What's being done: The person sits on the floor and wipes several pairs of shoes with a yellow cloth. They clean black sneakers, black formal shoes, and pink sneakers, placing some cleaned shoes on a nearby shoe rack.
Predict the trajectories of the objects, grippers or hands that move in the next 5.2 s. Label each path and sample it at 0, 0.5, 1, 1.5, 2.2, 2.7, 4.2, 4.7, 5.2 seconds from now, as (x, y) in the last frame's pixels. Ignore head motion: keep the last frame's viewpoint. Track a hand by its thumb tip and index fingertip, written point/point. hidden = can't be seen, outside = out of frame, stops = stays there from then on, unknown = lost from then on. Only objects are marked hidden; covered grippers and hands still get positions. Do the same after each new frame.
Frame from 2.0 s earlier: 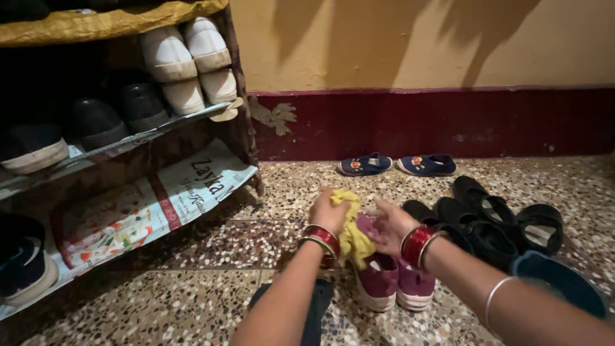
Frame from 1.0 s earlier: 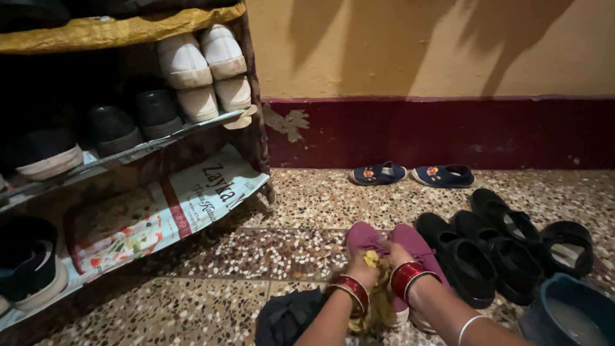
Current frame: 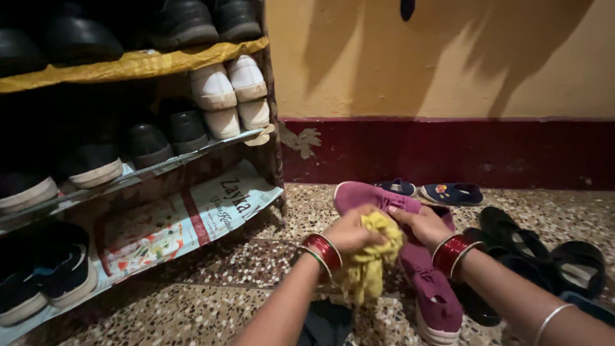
yellow cloth: (370, 255) (381, 177) (377, 147) (398, 164) (408, 189) (356, 149) (376, 167) (395, 200) (387, 196)
pink sneaker: (382, 208) (368, 194) (400, 205) (396, 185) (396, 171) (391, 204) (395, 212) (417, 256) (428, 265)
left hand: (385, 237)/(386, 218) (425, 179)/(409, 164) (389, 138)/(377, 148) (416, 168)/(401, 156) (430, 198)/(410, 185) (368, 147)/(352, 144) (388, 179)/(375, 166) (400, 240)/(391, 190) (401, 223)/(393, 195)
right hand: (392, 207)/(385, 210) (416, 175)/(384, 179) (414, 175)/(391, 178) (429, 163)/(398, 167) (422, 150)/(384, 172) (402, 173)/(376, 181) (381, 202)/(380, 191) (398, 200)/(390, 192) (394, 250)/(395, 229)

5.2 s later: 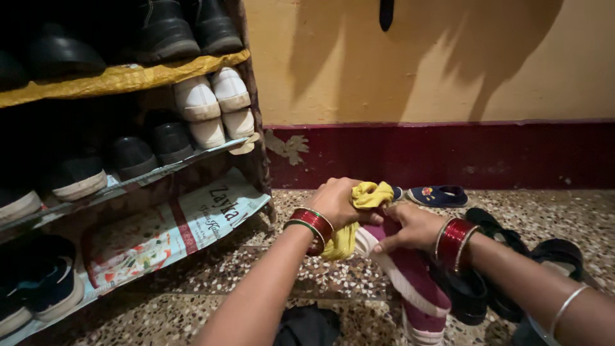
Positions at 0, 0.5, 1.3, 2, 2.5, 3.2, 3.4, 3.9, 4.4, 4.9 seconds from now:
yellow cloth: (365, 200) (367, 188) (374, 198) (324, 177) (382, 222) (352, 232) (339, 215) (332, 212) (381, 203) (344, 178)
pink sneaker: (404, 264) (405, 260) (406, 277) (402, 263) (367, 263) (386, 213) (370, 218) (357, 239) (358, 223) (367, 219)
left hand: (378, 225)/(372, 199) (384, 194)/(358, 178) (368, 198)/(362, 202) (308, 145)/(298, 146) (379, 193)/(369, 192) (356, 239)/(340, 195) (340, 217)/(339, 192) (329, 216)/(337, 184) (393, 217)/(373, 187) (345, 163)/(331, 163)
right hand: (374, 252)/(376, 232) (377, 224)/(376, 224) (385, 209)/(379, 226) (372, 223)/(378, 238) (381, 204)/(378, 213) (409, 185)/(407, 185) (387, 196)/(384, 202) (367, 230)/(362, 234) (399, 205)/(382, 204) (391, 196)/(366, 204)

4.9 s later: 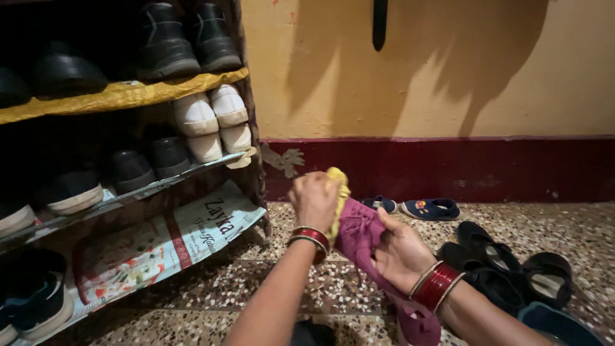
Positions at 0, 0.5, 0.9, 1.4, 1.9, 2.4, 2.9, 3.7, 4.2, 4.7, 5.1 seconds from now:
yellow cloth: (338, 195) (372, 211) (346, 194) (380, 213) (372, 220) (383, 229) (347, 178) (339, 210) (384, 247) (333, 224) (367, 242)
pink sneaker: (362, 237) (354, 208) (365, 231) (363, 197) (374, 227) (348, 230) (374, 221) (378, 252) (368, 216) (365, 247) (373, 219)
left hand: (339, 180)/(325, 180) (377, 224)/(370, 212) (343, 191)/(340, 176) (377, 217)/(371, 213) (362, 203)/(353, 193) (384, 211)/(375, 201) (348, 170)/(334, 161) (334, 197)/(322, 188) (388, 245)/(367, 234) (330, 211)/(319, 215) (385, 233)/(349, 225)
right hand: (385, 213)/(360, 222) (385, 190)/(360, 203) (378, 199)/(348, 200) (397, 185)/(368, 195) (392, 203)/(366, 209) (384, 200)/(352, 216) (388, 194)/(363, 201) (385, 213)/(364, 221) (393, 201)/(368, 212) (377, 210)/(363, 218) (387, 192)/(353, 208)

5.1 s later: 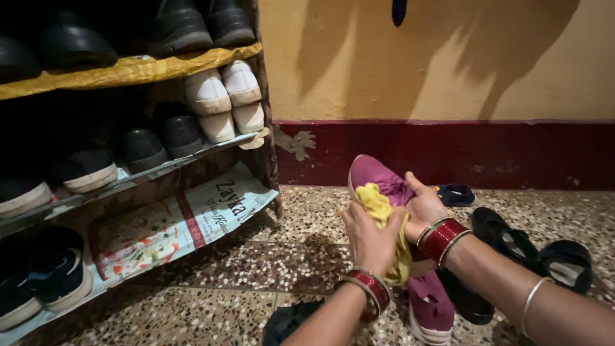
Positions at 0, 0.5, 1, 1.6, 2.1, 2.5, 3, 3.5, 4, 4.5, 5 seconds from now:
yellow cloth: (381, 219) (361, 231) (357, 263) (346, 256) (376, 267) (413, 296) (420, 308) (420, 316) (411, 302) (418, 311) (412, 310)
pink sneaker: (387, 197) (387, 231) (384, 246) (364, 267) (351, 274) stops
pink sneaker: (429, 303) (429, 303) (429, 303) (429, 303) (429, 303) (440, 299) (434, 297) (424, 289) (428, 294) (426, 291) (423, 289)
left hand: (401, 210)/(363, 202) (361, 221)/(346, 207) (360, 240)/(352, 229) (351, 239)/(345, 231) (383, 248)/(378, 241) (421, 282)/(410, 268) (430, 294)/(419, 281) (428, 303)/(423, 290) (418, 287)/(407, 274) (427, 302)/(418, 289) (421, 298)/(410, 278)
right hand: (404, 170)/(368, 186) (359, 220)/(357, 227) (371, 263)/(371, 256) (359, 253)/(355, 249) (394, 258)/(387, 243) (437, 292)/(435, 283) (436, 296)/(439, 287) (436, 303)/(428, 284) (425, 301)/(423, 284) (430, 291)/(429, 284) (427, 296)/(418, 270)

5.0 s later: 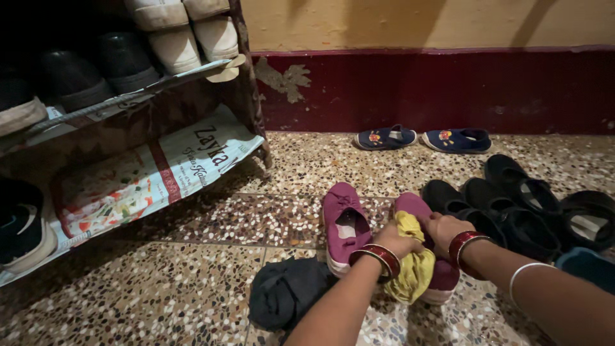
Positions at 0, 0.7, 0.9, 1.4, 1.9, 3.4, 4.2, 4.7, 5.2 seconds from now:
yellow cloth: (410, 261) (405, 252) (405, 256) (408, 254) (423, 212) (452, 159) (474, 172) (410, 144) (459, 179)
pink sneaker: (427, 247) (436, 255) (433, 256) (429, 250) (441, 192) (444, 194) (455, 159) (473, 181) (443, 152)
left hand: (421, 250)/(410, 228) (414, 238)/(393, 218) (415, 245)/(393, 219) (417, 238)/(401, 217) (434, 198)/(423, 174) (475, 153)/(457, 159) (519, 179)/(487, 159) (424, 140)/(396, 123) (472, 196)/(422, 144)
right hand: (427, 246)/(419, 219) (436, 228)/(432, 219) (437, 235)/(448, 234) (427, 223)/(433, 235) (462, 182)/(439, 186) (502, 154)/(444, 189) (553, 118)/(467, 156) (527, 126)/(448, 151) (507, 127)/(442, 155)

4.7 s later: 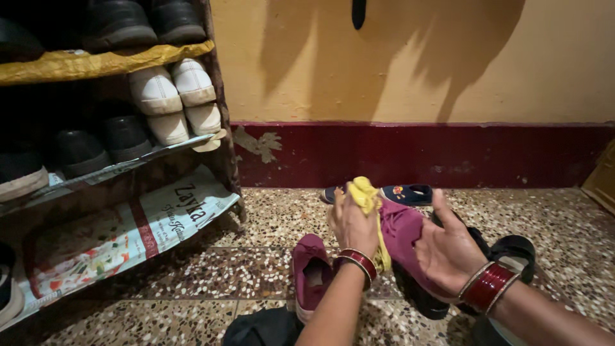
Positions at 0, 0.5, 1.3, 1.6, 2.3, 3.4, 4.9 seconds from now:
yellow cloth: (367, 204) (402, 232) (399, 254) (388, 259) (362, 236) (386, 210) (360, 261)
pink sneaker: (404, 235) (386, 213) (388, 213) (385, 208) (387, 256) (409, 289) (397, 211)
left hand: (377, 200)/(355, 187) (413, 246)/(372, 206) (415, 250)/(388, 223) (411, 268)/(374, 243) (363, 230)/(347, 227) (393, 230)/(376, 221) (350, 268)/(350, 254)
right hand: (441, 193)/(393, 211) (431, 193)/(391, 212) (415, 201)/(388, 204) (410, 197)/(388, 197) (379, 264)/(372, 249) (406, 196)/(384, 203) (416, 168)/(400, 178)

